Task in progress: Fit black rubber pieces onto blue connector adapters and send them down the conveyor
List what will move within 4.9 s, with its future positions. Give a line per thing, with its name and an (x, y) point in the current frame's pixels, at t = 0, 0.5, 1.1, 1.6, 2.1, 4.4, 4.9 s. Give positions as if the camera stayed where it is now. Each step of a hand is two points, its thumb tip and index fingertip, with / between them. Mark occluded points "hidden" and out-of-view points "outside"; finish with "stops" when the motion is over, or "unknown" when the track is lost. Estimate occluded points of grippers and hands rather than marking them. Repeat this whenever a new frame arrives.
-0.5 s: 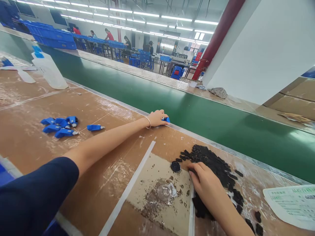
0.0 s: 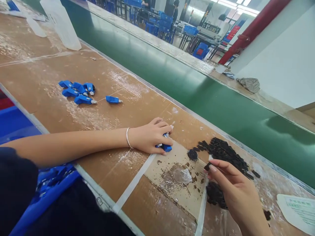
blue connector adapter: (166, 147) (171, 153) (169, 146) (170, 149) (175, 152) (174, 180) (175, 135)
black rubber piece: (208, 167) hidden hidden hidden (188, 178) (182, 178) hidden
left hand: (167, 154)/(170, 146) (169, 157)/(173, 155) (170, 157)/(168, 150) (163, 151)/(175, 154) (175, 155)/(187, 146) (180, 181)/(175, 167) (171, 138)/(181, 136)
right hand: (211, 164)/(208, 162) (198, 178)/(191, 165) (208, 192)/(191, 167) (201, 183)/(190, 167) (196, 186)/(189, 169) (187, 196)/(184, 180) (205, 177)/(203, 162)

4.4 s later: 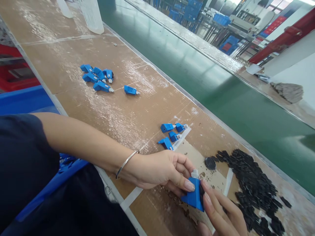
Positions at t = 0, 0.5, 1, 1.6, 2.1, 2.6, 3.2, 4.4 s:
blue connector adapter: (194, 193) (204, 142) (176, 119) (159, 105) stops
blue connector adapter: (166, 144) (166, 144) (166, 144) (178, 154) (191, 165) (184, 170) (188, 167) (193, 194)
black rubber piece: hidden hidden hidden hidden (250, 183) (217, 191) (203, 190) (206, 195)
left hand: (204, 198)/(194, 177) (196, 144)/(209, 144) (168, 107)/(169, 109) (167, 153)/(166, 159) (185, 167)/(190, 172) (198, 173)/(197, 171) (194, 173)/(201, 170) (202, 207)/(204, 175)
right hand: (205, 213)/(209, 197) (228, 196)/(234, 181) (221, 166)/(212, 160) (227, 180)/(223, 175) (253, 183)/(243, 175) (224, 203)/(217, 184) (211, 199)/(199, 181) (211, 209)/(201, 200)

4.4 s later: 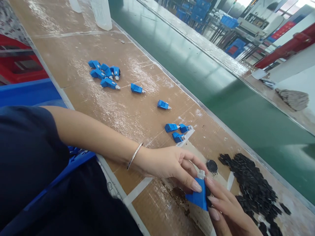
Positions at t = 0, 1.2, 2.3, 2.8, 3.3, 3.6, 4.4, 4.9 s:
blue connector adapter: (198, 193) hidden (164, 108) stops
blue connector adapter: (171, 128) (171, 128) (207, 169) (195, 175) (194, 172) (193, 171) (197, 178) (196, 184)
black rubber piece: hidden hidden hidden hidden (233, 184) (208, 193) (216, 195) (215, 192)
left hand: (206, 206)/(208, 176) (166, 108)/(166, 109) (208, 174)/(216, 163) (199, 177)/(203, 172) (198, 174)/(201, 170) (201, 176)/(200, 169) (202, 194)/(203, 169) (200, 200)/(201, 170)
right hand: (213, 209)/(204, 200) (225, 161)/(217, 158) (230, 180)/(225, 176) (230, 183)/(225, 179) (232, 187)/(229, 178) (213, 206)/(208, 186) (217, 203)/(222, 188) (220, 201)/(224, 191)

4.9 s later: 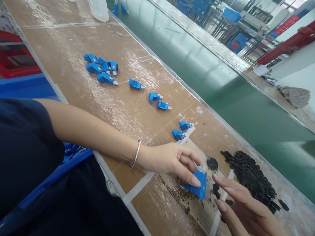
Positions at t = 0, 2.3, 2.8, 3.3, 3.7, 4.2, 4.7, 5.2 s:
blue connector adapter: (197, 184) (194, 182) (194, 187) (193, 187) (188, 177) (203, 127) (177, 115) (161, 108)
blue connector adapter: (178, 135) (178, 135) (178, 135) (178, 135) (178, 135) (178, 135) (178, 135) (182, 146)
left hand: (202, 200)/(201, 168) (201, 194)/(198, 169) (197, 205)/(200, 175) (198, 204)/(198, 173) (194, 189)/(193, 165) (193, 130)/(199, 129) (179, 113)/(180, 112) (178, 141)/(180, 140)

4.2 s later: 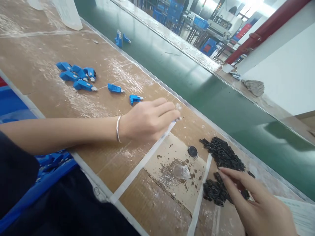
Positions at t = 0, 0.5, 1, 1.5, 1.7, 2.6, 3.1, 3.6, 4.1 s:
blue connector adapter: (175, 120) (155, 113) (142, 109) stops
blue connector adapter: (159, 131) (159, 131) (163, 141) (167, 151) (168, 156) (170, 159) (170, 161) (173, 174) (172, 159)
black rubber piece: hidden (207, 183) (204, 178) (195, 176) (196, 176) (187, 174) (184, 174) hidden hidden
left hand: (167, 124)/(173, 122) (157, 112)/(159, 111) (160, 137)/(162, 136) (165, 143)/(167, 140) (168, 157)/(172, 154) (166, 161)/(172, 157) (171, 171)/(177, 160) (176, 196)/(184, 160) (178, 170)/(178, 151)
right hand: (221, 177)/(219, 172) (207, 185)/(204, 184) (205, 179)/(204, 179) (203, 187)/(195, 175) (201, 180)/(194, 175) (191, 183)/(185, 166) (189, 181)/(181, 167) unknown

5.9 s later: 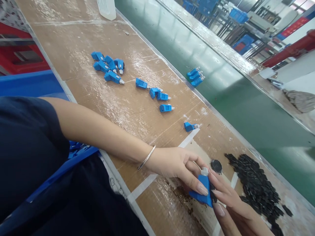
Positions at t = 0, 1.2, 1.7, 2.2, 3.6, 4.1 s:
blue connector adapter: (202, 189) (167, 92) hidden hidden hidden hidden
small bunch of blue adapters: (195, 77) (195, 77) (195, 77) (212, 93) (193, 127) (193, 127)
black rubber piece: hidden hidden hidden hidden (215, 192) (210, 189)
left hand: (213, 212)/(208, 176) (162, 100)/(167, 100) (197, 95)/(201, 77) (219, 97)/(219, 90) unknown
right hand: (216, 203)/(208, 191) (222, 152)/(218, 153) (223, 159)/(216, 160) (226, 165)/(219, 164) (228, 201)/(212, 183) (219, 197)/(207, 180)

